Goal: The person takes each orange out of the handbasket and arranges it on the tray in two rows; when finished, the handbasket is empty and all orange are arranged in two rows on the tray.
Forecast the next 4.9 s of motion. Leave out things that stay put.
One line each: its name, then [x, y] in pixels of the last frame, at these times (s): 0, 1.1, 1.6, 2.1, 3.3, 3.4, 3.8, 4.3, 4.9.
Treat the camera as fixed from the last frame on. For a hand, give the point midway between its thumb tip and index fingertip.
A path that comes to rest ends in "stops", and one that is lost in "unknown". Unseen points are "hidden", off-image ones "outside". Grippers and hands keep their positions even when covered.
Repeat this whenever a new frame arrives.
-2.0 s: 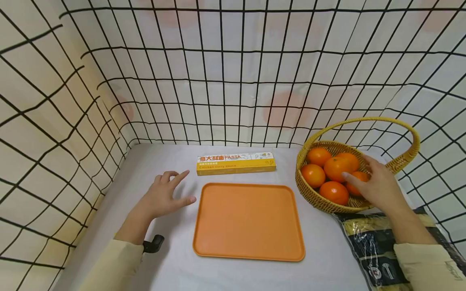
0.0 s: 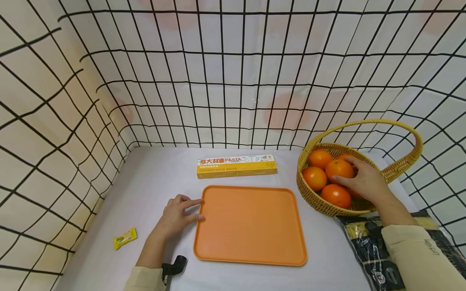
orange: [339, 171] [342, 168] [336, 168] [316, 175] [253, 198] [249, 198] [233, 195] [222, 193] [214, 192]
right hand: [340, 167] [344, 163] [340, 164] [321, 173] [257, 195] [254, 195] [236, 193] [225, 190] [216, 189]

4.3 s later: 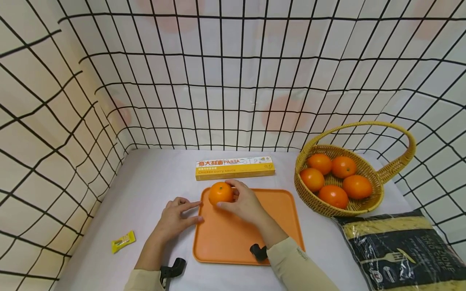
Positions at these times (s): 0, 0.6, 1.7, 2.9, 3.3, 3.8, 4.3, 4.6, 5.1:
orange: [221, 195] [212, 194] stops
right hand: [224, 191] [215, 191] [214, 189] [249, 186] [280, 184] [316, 181] [336, 184] [342, 186] [339, 189]

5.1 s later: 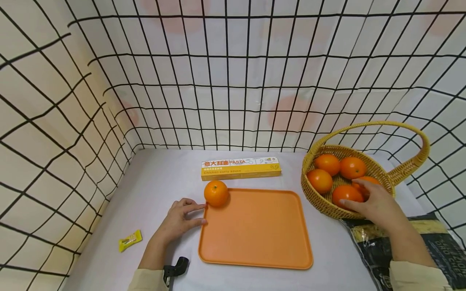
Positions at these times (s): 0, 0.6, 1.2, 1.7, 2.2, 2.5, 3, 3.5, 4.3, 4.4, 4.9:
orange: [347, 196] [348, 197] [347, 196] [349, 195] [347, 187] [334, 187] [310, 191] [281, 195] [257, 199] [255, 199] [252, 196]
right hand: [348, 190] [349, 192] [345, 194] [349, 191] [349, 184] [337, 184] [315, 188] [285, 194] [260, 198] [259, 198] [256, 196]

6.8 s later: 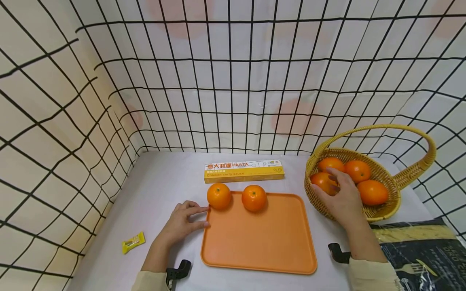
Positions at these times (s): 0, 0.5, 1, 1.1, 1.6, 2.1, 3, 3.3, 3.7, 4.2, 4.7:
orange: [323, 184] [323, 184] [323, 184] [323, 184] [323, 184] [323, 184] [328, 180] [332, 178] [339, 176] [339, 179] [309, 188]
right hand: [321, 176] [329, 174] [327, 175] [327, 176] [327, 177] [326, 178] [331, 174] [338, 171] [343, 171] [341, 175] [312, 185]

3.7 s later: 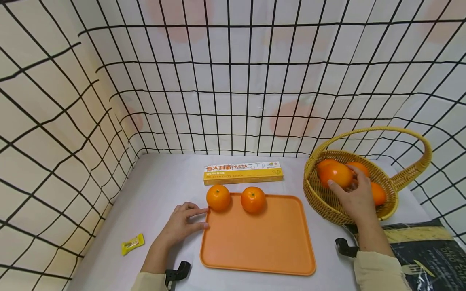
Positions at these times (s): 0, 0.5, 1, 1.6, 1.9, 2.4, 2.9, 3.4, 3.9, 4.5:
orange: [336, 177] [336, 179] [307, 189] [291, 200] stops
right hand: [341, 172] [339, 176] [311, 186] [290, 195] [289, 199] [291, 198] [293, 199] stops

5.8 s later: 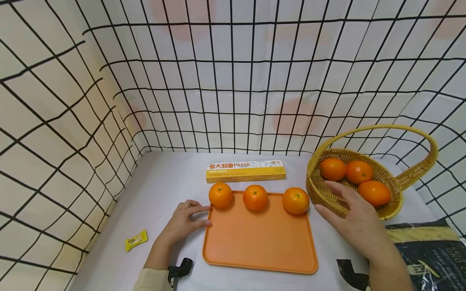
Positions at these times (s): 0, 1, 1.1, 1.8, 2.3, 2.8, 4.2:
right hand: [321, 192] [367, 192] [369, 191] [368, 191] [366, 191] [365, 191] [372, 189]

